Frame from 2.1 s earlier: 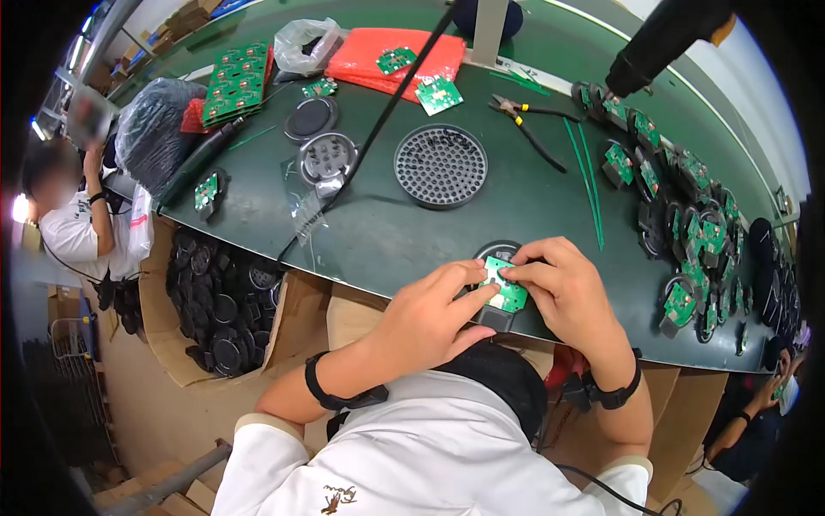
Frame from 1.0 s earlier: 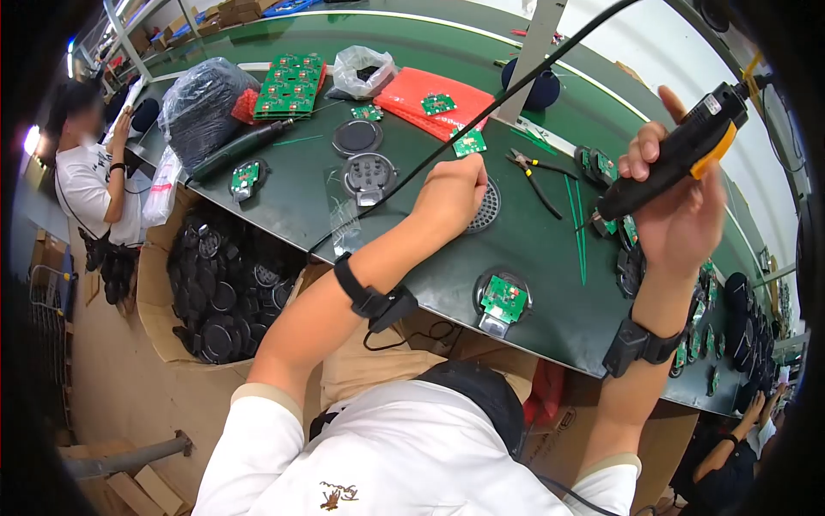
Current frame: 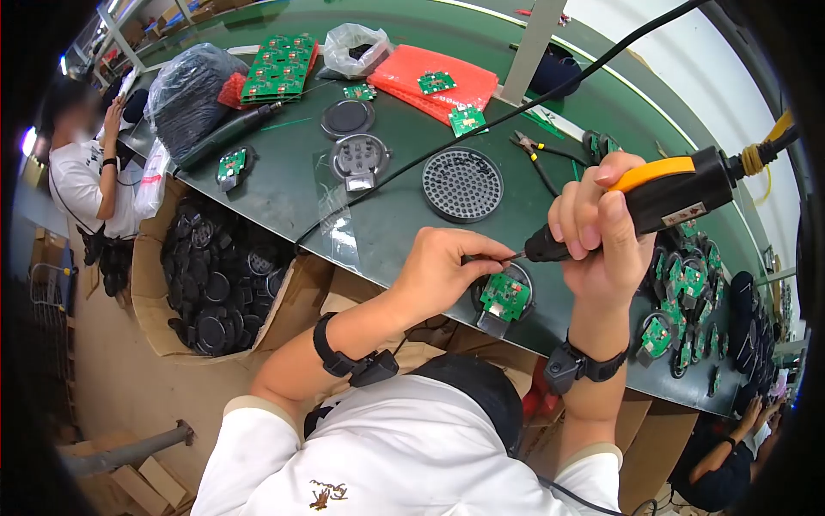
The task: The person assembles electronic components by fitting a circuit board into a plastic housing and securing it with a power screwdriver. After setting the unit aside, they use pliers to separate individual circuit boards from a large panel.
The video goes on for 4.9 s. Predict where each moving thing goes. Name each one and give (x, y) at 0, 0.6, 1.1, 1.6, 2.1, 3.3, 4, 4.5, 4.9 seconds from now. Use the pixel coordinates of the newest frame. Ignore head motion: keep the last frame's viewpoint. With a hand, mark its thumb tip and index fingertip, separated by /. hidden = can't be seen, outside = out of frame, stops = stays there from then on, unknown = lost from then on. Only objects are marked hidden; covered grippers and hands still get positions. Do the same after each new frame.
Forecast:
black and orange power screwdriver: (644, 204) (633, 223) (615, 228) (605, 231) (602, 233) (690, 105) stops
small green circuit board: (505, 297) (507, 297) (507, 296) (509, 296) (507, 297) (508, 294) (541, 308) (551, 317) (542, 320)
round black plastic housing: (503, 295) (505, 292) (505, 290) (505, 292) (505, 290) (507, 293) (539, 321) (540, 328) (531, 324)
left hand: (496, 264)/(508, 249) (496, 336)/(502, 285) (492, 342)/(498, 298) (490, 341)/(498, 298) (490, 340)/(498, 298) (481, 326)/(501, 297) (523, 327)/(536, 302) (521, 326)/(539, 309) (506, 324)/(535, 321)
right hand: (611, 194)/(597, 164) (576, 211)/(588, 192) (549, 218)/(565, 200) (536, 215)/(553, 201) (520, 230)/(547, 208) (659, 122)/(657, 99) (544, 322)/(559, 311) (546, 331)/(566, 318) (549, 334)/(567, 323)

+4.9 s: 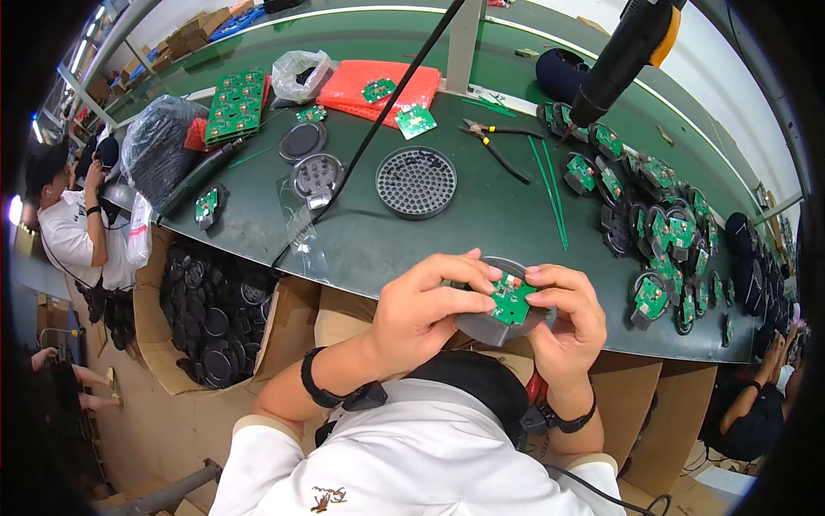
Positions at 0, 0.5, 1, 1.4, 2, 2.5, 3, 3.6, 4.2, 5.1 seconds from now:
small green circuit board: (509, 299) (503, 308) (555, 311) (718, 331) hidden hidden hidden hidden hidden hidden
round black plastic housing: (500, 304) (502, 299) (556, 307) (717, 334) hidden hidden hidden hidden hidden hidden
small green circuit board: (415, 121) (415, 121) (415, 121) (415, 121) (415, 121) (415, 121) (413, 121) (468, 178) (474, 241) (446, 271)
round black plastic housing: (317, 178) (317, 178) (317, 178) (317, 178) (317, 178) (317, 178) (316, 179) (380, 273) (446, 272) (450, 274)
left hand: (468, 308)/(490, 299) (477, 328)/(489, 325) (505, 333)/(535, 328) (456, 302)/(470, 291) (391, 272)/(397, 260) (220, 246)/(220, 240) (304, 188)/(282, 175) (361, 282)/(354, 250) (443, 288)/(429, 231) (436, 315)/(436, 253)
right hand: (518, 312)/(530, 297) (524, 313)/(532, 305) (566, 338)/(576, 313) (717, 339)/(722, 340) (728, 343)/(728, 340) (563, 261)/(556, 257) (427, 132)/(449, 117) (490, 177)/(493, 166) (501, 243)/(503, 229) (470, 273)/(465, 250)

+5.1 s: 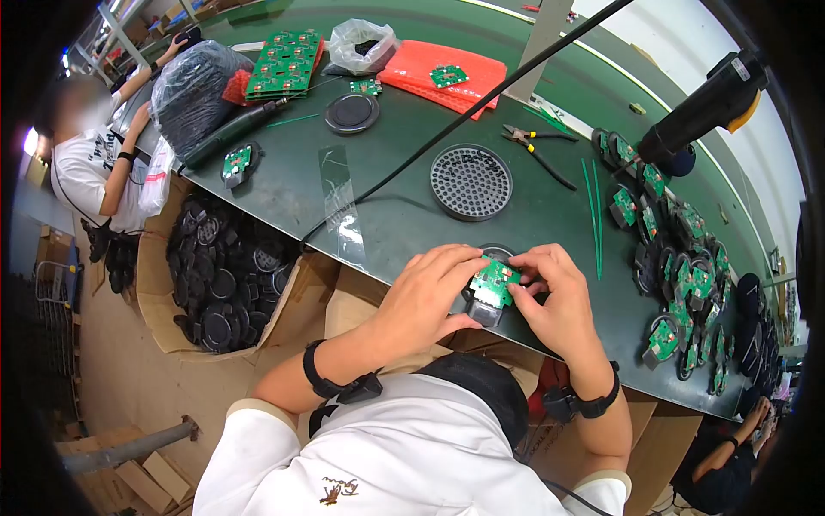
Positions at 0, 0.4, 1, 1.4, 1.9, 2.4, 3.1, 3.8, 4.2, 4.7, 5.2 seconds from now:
small green circuit board: (495, 283) (494, 282) (522, 294) (523, 291) (525, 288) (527, 285) (514, 279) (516, 275) stops
round black plastic housing: (491, 284) (492, 283) (520, 301) (522, 306) (522, 314) (521, 295) (511, 283) stops
left hand: (471, 323)/(487, 261) (470, 318)/(485, 270) (493, 304)/(511, 277) (490, 305)/(525, 276) (484, 296)/(527, 277) (487, 280)/(515, 270) (487, 322)/(510, 285) (501, 328)/(511, 281) (499, 326)/(514, 281) (500, 326)/(505, 272) (496, 328)/(503, 275)
right hand: (513, 286)/(514, 263) (502, 290)/(506, 263) (524, 307)/(525, 282) (535, 317)/(532, 286) (534, 324)/(528, 291) (541, 299)/(529, 269) (539, 313)/(522, 282) (536, 298)/(526, 281) (529, 297)/(526, 277) (534, 297)/(525, 276) (537, 298)/(526, 274)

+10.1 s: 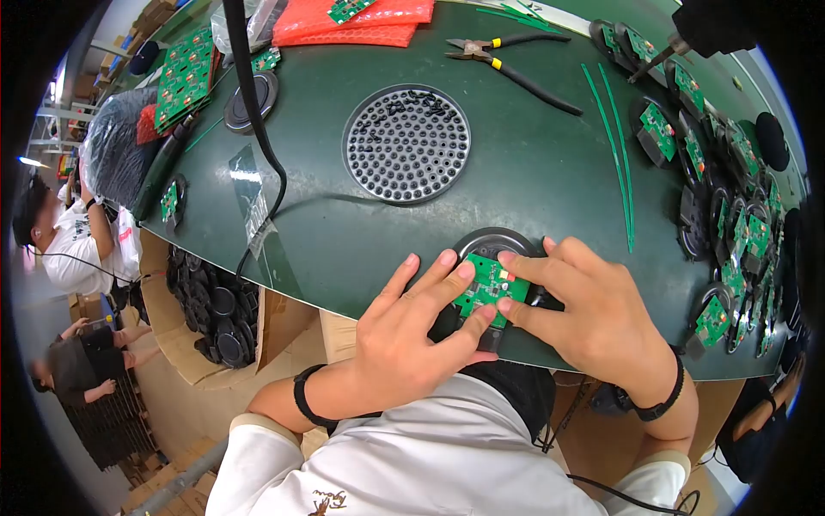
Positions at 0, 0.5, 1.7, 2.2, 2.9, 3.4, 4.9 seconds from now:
black and orange power screwdriver: hidden hidden hidden hidden hidden (757, 186) (682, 181)
left hand: (484, 358)/(486, 309) (488, 356)/(470, 291) (415, 219)/(404, 193) (420, 96)/(417, 94) (449, 253)/(459, 242) (456, 298)/(450, 277) (482, 367)/(476, 302)
right hand: (529, 319)/(523, 303) (535, 320)/(524, 302) (683, 160)/(691, 145) unknown

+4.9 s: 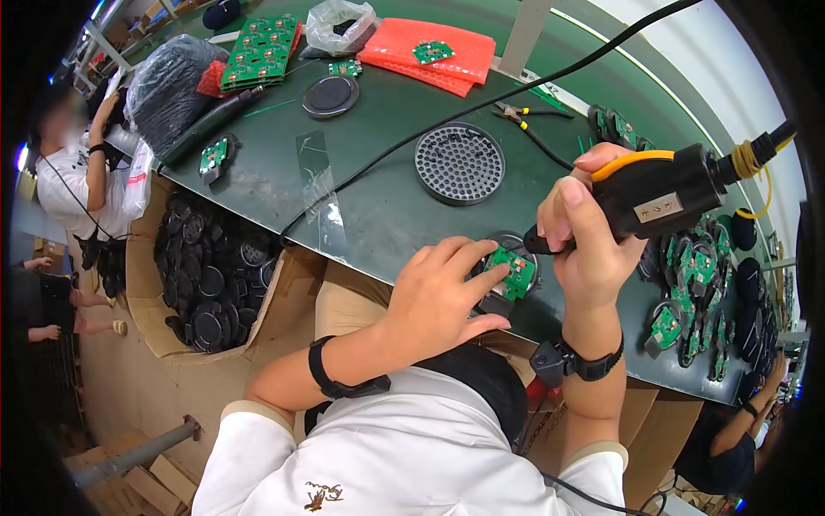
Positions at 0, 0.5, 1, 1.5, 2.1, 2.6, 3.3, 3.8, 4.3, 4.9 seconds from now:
black and orange power screwdriver: (634, 203) (629, 201) (629, 208) (606, 195) (642, 50) stops
small green circuit board: (511, 273) (510, 273) (511, 274) (514, 274) (536, 286) hidden hidden hidden hidden hidden
round black plastic housing: (507, 271) (506, 271) (507, 270) (510, 271) (535, 291) (568, 324) (728, 364) hidden hidden hidden
left hand: (502, 325)/(505, 269) (501, 321)/(505, 270) (498, 320)/(504, 269) (496, 322)/(503, 272) (528, 308)/(538, 278) (560, 340)/(583, 312) outside outside (253, 227)/(255, 229) (326, 126)/(290, 86)
right hand: (558, 182)/(580, 154) (545, 183)/(569, 156) (543, 193)/(569, 170) (522, 206)/(541, 164) (542, 312)/(553, 275) (570, 327)/(581, 302) (721, 374)/(725, 379) (704, 374)/(707, 372) (699, 340)/(700, 333) (433, 68)/(441, 51)

